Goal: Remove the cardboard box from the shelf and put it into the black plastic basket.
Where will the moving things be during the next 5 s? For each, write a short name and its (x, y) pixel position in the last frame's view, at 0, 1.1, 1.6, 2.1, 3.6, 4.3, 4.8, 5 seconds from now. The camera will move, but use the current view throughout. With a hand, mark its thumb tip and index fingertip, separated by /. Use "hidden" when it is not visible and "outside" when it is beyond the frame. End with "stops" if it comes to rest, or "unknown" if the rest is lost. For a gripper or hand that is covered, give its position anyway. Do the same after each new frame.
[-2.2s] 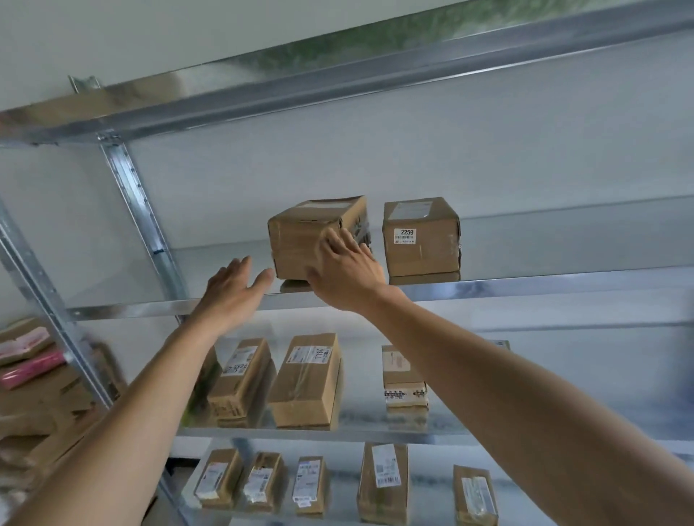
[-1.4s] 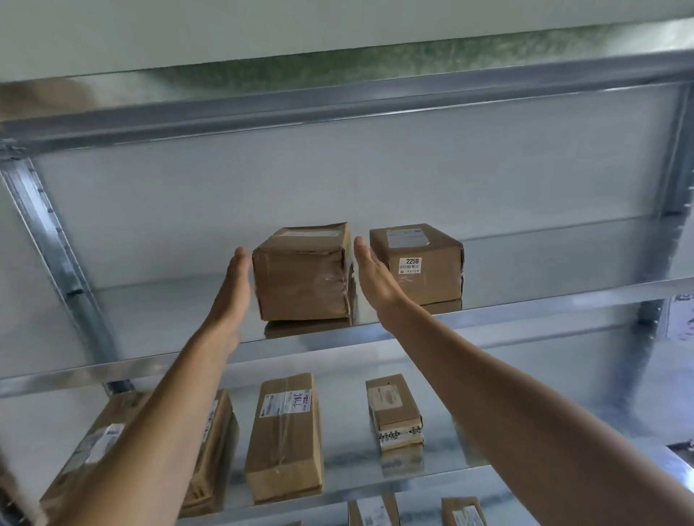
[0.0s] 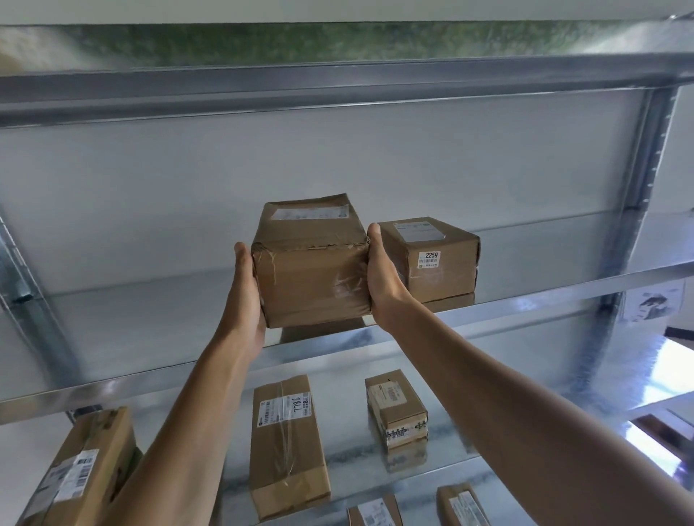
large worn cardboard box: (311, 262) (660, 285) outside hidden outside outside outside outside
left hand: (240, 244)/(289, 241) (540, 266)/(561, 240) outside outside outside outside outside outside
right hand: (374, 227)/(337, 271) outside unknown

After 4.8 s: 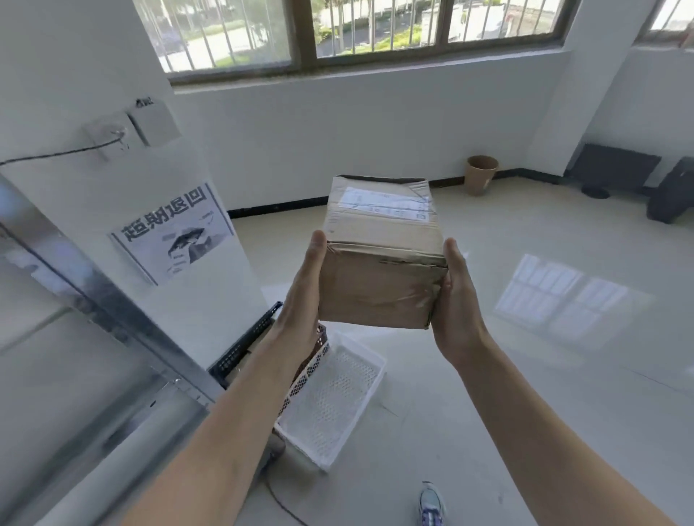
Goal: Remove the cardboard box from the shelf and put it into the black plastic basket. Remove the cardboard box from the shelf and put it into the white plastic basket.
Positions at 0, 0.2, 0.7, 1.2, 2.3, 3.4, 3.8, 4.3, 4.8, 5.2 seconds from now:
large worn cardboard box: (382, 253) (392, 219) (315, 211) (241, 242) (235, 342) (243, 361) (249, 362) stops
left hand: (326, 229)/(356, 234) (347, 204)/(355, 213) (284, 231)/(290, 231) (232, 275)/(233, 272) (238, 364)/(235, 360) (252, 383)/(232, 379) (247, 372)/(227, 373) (223, 303)/(204, 302) (211, 222)/(176, 221) (197, 187)/(143, 183)
right hand: (448, 240)/(405, 240) (436, 208)/(401, 216) (347, 210)/(327, 217) (274, 243)/(258, 246) (255, 339)/(243, 337) (258, 354)/(258, 351) (259, 345)/(262, 343) (228, 283)/(223, 278) (207, 201)/(193, 194) (185, 161)/(155, 146)

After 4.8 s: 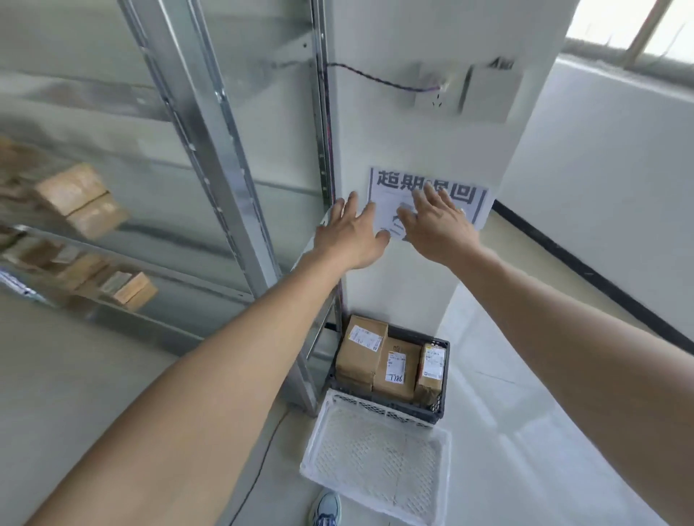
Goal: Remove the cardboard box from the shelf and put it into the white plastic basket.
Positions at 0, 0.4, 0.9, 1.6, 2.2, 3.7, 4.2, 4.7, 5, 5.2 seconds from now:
left hand: (385, 228)/(369, 200) (319, 185)/(293, 139) outside outside outside outside outside outside outside outside
right hand: (405, 207)/(415, 189) (336, 145)/(354, 109) outside unknown

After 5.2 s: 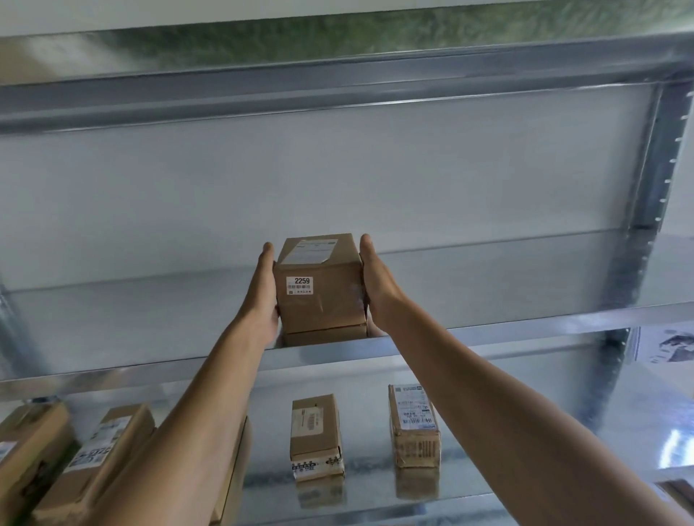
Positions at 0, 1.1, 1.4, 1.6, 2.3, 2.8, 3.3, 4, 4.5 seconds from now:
cardboard box with 2259 sticker: (320, 283) (418, 261) (541, 283) (670, 316) outside outside outside outside outside
left hand: (269, 244)/(307, 262) (364, 234)/(397, 237) (503, 252)/(536, 255) (649, 282)/(683, 285) outside outside outside outside outside
right hand: (361, 232)/(334, 264) (488, 240)/(444, 248) (681, 271)/(602, 273) outside unknown

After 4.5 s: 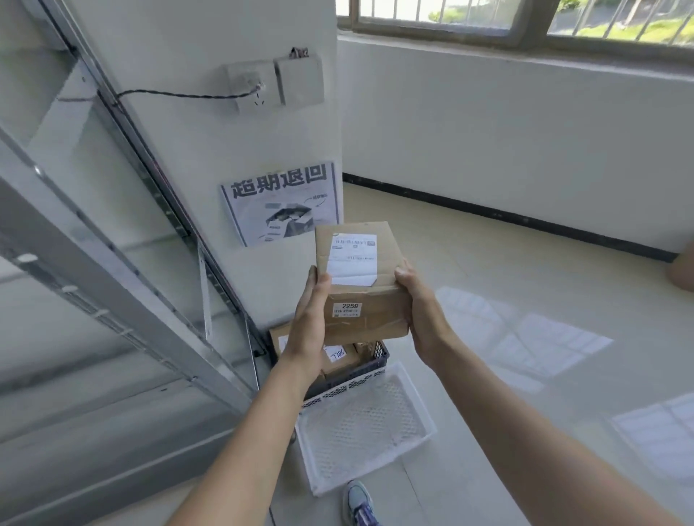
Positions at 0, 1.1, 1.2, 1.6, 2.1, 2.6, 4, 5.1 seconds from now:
cardboard box with 2259 sticker: (362, 283) (340, 313) (340, 318) (335, 330) (333, 335) stops
left hand: (331, 270)/(327, 263) (330, 323)/(316, 317) (331, 328)/(317, 322) (327, 341)/(317, 334) (327, 351)/(315, 342) (337, 352)/(331, 350) (300, 267)/(282, 255) unknown
right hand: (393, 270)/(385, 257) (358, 317)/(349, 303) (358, 323)/(350, 312) (352, 335)/(344, 323) (347, 341)/(346, 331) (349, 353)/(349, 341) (317, 251)/(317, 233) outside

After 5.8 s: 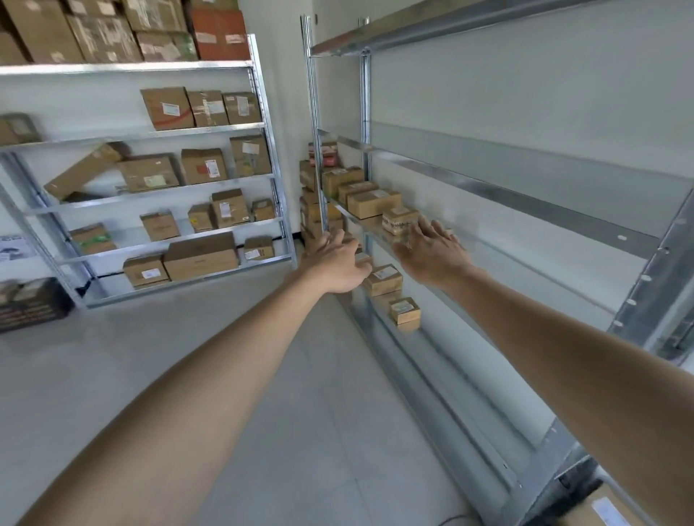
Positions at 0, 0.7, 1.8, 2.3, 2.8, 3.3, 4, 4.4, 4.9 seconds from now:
left hand: (370, 263)/(356, 235) (354, 217)/(341, 203) (303, 179)/(299, 174) (308, 167)/(305, 161) (307, 165)/(306, 160) (304, 161)/(306, 156) (327, 157)/(330, 155) (332, 155)/(336, 159) (333, 162)/(336, 171)
right hand: (394, 241)/(411, 218) (368, 206)/(377, 191) (311, 171)/(321, 162) (315, 163)/(323, 156) (313, 164)/(322, 158) (311, 162)/(320, 157) (331, 158)/(341, 157) (339, 158)/(347, 164) (342, 166)/(345, 179)

